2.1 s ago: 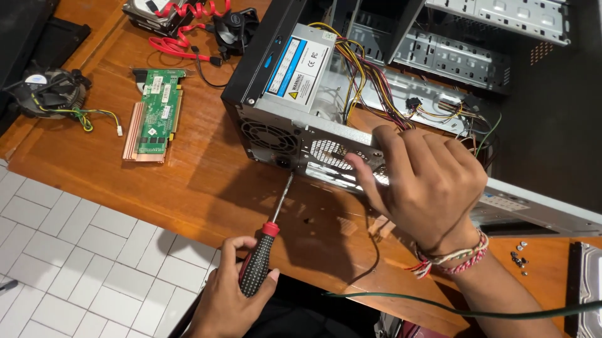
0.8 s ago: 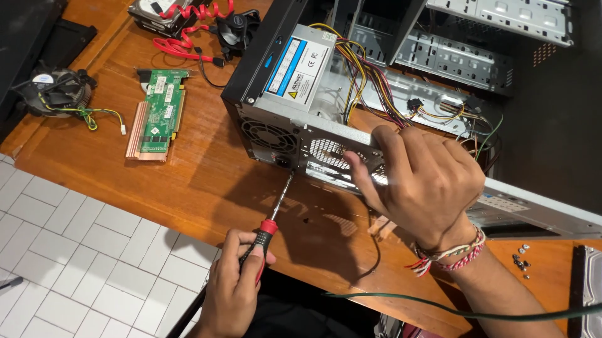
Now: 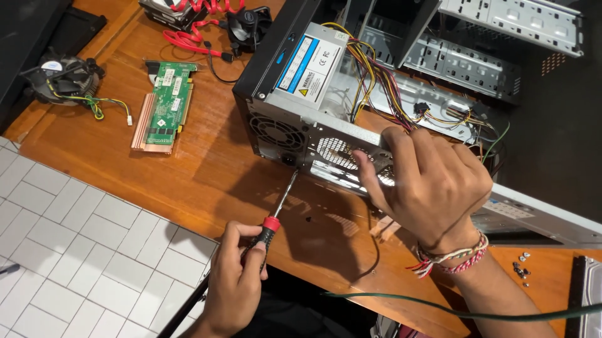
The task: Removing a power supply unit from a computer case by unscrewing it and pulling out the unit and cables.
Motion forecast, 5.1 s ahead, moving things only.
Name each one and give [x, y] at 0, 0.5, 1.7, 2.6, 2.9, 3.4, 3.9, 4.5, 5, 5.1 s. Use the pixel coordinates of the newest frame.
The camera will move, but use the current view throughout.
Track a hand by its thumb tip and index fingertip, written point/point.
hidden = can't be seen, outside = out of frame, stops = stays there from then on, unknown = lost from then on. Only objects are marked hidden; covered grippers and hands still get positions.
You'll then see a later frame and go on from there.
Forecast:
left hand: [257, 246]/[263, 238] [269, 250]/[255, 240] [269, 239]/[260, 210] [267, 254]/[253, 206] [256, 237]/[272, 237] [265, 243]/[279, 244] [275, 245]/[268, 230] [262, 240]/[260, 222] [268, 243]/[264, 234] [267, 240]/[269, 231]
right hand: [354, 147]/[389, 143] [357, 146]/[388, 143] [357, 147]/[388, 146] [276, 243]/[265, 222] [274, 242]/[285, 240] [316, 198]/[334, 173] [349, 153]/[388, 151] stops

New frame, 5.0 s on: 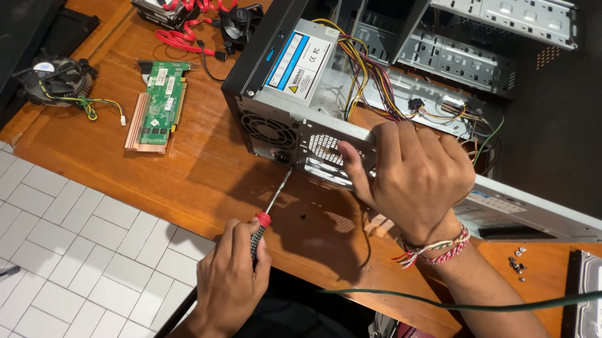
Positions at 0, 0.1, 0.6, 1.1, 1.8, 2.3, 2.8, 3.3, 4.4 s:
red and black screwdriver: [263, 220] [261, 219] [262, 221] [260, 219] [260, 222] [252, 217] [250, 216] [238, 216] [219, 233]
small black screw: [303, 217] [303, 217] [303, 217] [303, 217] [303, 217] [303, 217] [303, 217] hidden [288, 187]
left hand: [261, 240]/[257, 231] [261, 237]/[263, 228] [259, 236]/[257, 215] [259, 229]/[254, 234] [258, 228]/[258, 214] [248, 219]/[250, 219] [245, 221]/[245, 223] [236, 229]/[230, 207] [220, 244]/[222, 216]
right hand: [339, 144]/[381, 147] [339, 145]/[381, 148] [340, 142]/[382, 149] [338, 143]/[380, 147] [336, 151]/[381, 147] [333, 153]/[372, 128] [314, 216]/[326, 214] [307, 211]/[300, 207] [288, 193]/[291, 181]

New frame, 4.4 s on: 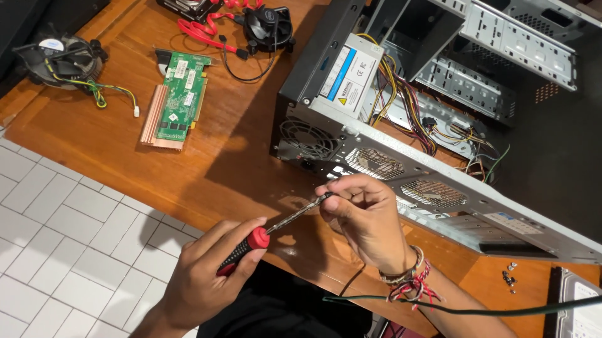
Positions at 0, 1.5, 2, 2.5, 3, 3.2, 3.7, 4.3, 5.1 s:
red and black screwdriver: [259, 238] [256, 228] [236, 201] [242, 195] [246, 191] [247, 192] [242, 193] stops
small black screw: [327, 195] [320, 164] [288, 116] stops
left hand: [260, 249]/[262, 221] [260, 233]/[250, 208] [227, 219]/[228, 184] [230, 215]/[236, 176] [222, 209]/[241, 177] [228, 206]/[240, 179] [211, 233]/[261, 210] [220, 227]/[261, 213] [221, 225]/[261, 209]
right hand: [327, 202]/[331, 190] [322, 170]/[308, 163] [287, 129]/[272, 117] [288, 128]/[278, 118] [265, 145]/[262, 150] [267, 146]/[264, 152] [269, 146]/[257, 144] [423, 190]/[398, 183] [352, 59]/[365, 39]

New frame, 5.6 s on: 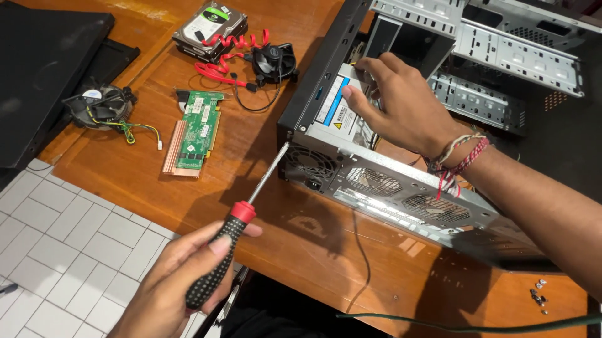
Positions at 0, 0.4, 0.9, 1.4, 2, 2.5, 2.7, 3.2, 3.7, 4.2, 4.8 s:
red and black screwdriver: [243, 212] [243, 216] [249, 217] [254, 218] [245, 215] [246, 216] [249, 215] [249, 216] [256, 217] [248, 213] [250, 213]
small black screw: [288, 143] [286, 144] [289, 145] [293, 147] [293, 146] [293, 146] [295, 145] stops
left hand: [226, 237]/[267, 228] [231, 247]/[243, 214] [248, 239]/[235, 209] [238, 237]/[245, 210] [233, 242]/[220, 204] [247, 228]/[233, 206] [246, 223]/[237, 206] [243, 228]/[236, 203] [250, 222]/[251, 205] [243, 220]/[233, 205] [243, 230]/[231, 199]
right hand: [345, 87]/[357, 65] [344, 89]/[355, 70] [346, 91]/[355, 71] [347, 92]/[358, 71] [346, 93]/[359, 71] [346, 93]/[360, 70] [347, 92]/[361, 69] [347, 93]/[360, 73] [349, 92]/[362, 73] [350, 92]/[363, 80] [349, 93]/[362, 78]

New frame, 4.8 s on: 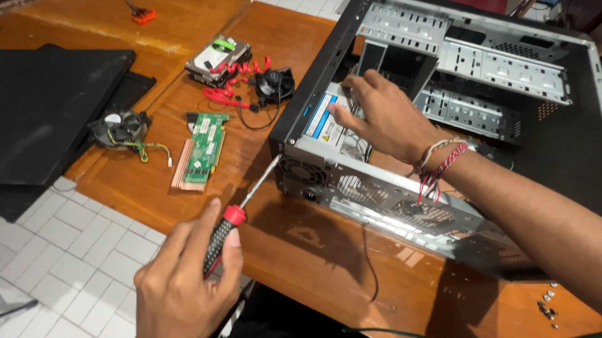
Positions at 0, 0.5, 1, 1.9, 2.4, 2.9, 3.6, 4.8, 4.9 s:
left hand: [228, 231]/[217, 202] [236, 224]/[221, 207] [230, 221]/[223, 213] [234, 236]/[207, 200] [242, 218]/[230, 214] [227, 232]/[222, 214] [242, 213]/[235, 214] [249, 228]/[225, 212] [243, 234]/[227, 211]

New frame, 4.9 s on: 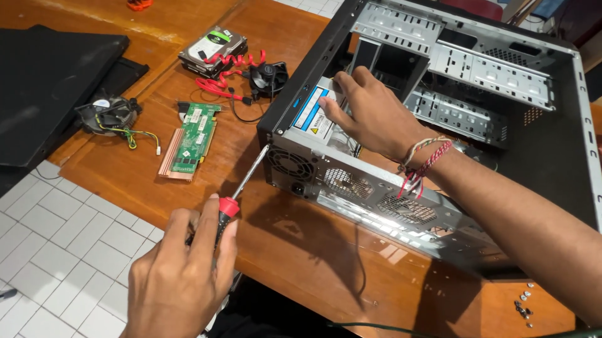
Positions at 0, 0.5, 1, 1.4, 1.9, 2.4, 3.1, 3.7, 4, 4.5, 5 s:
red and black screwdriver: [228, 207] [222, 207] [222, 206] [214, 202] [220, 206] [228, 206] [222, 204] stops
left hand: [232, 220]/[216, 197] [221, 229]/[224, 197] [227, 220]/[213, 181] [206, 224]/[216, 197] [231, 222]/[210, 196] [213, 209]/[227, 201] [233, 209]/[209, 202] [215, 198]/[212, 209] [238, 221]/[201, 192] [231, 207]/[210, 201] [227, 214]/[208, 198]

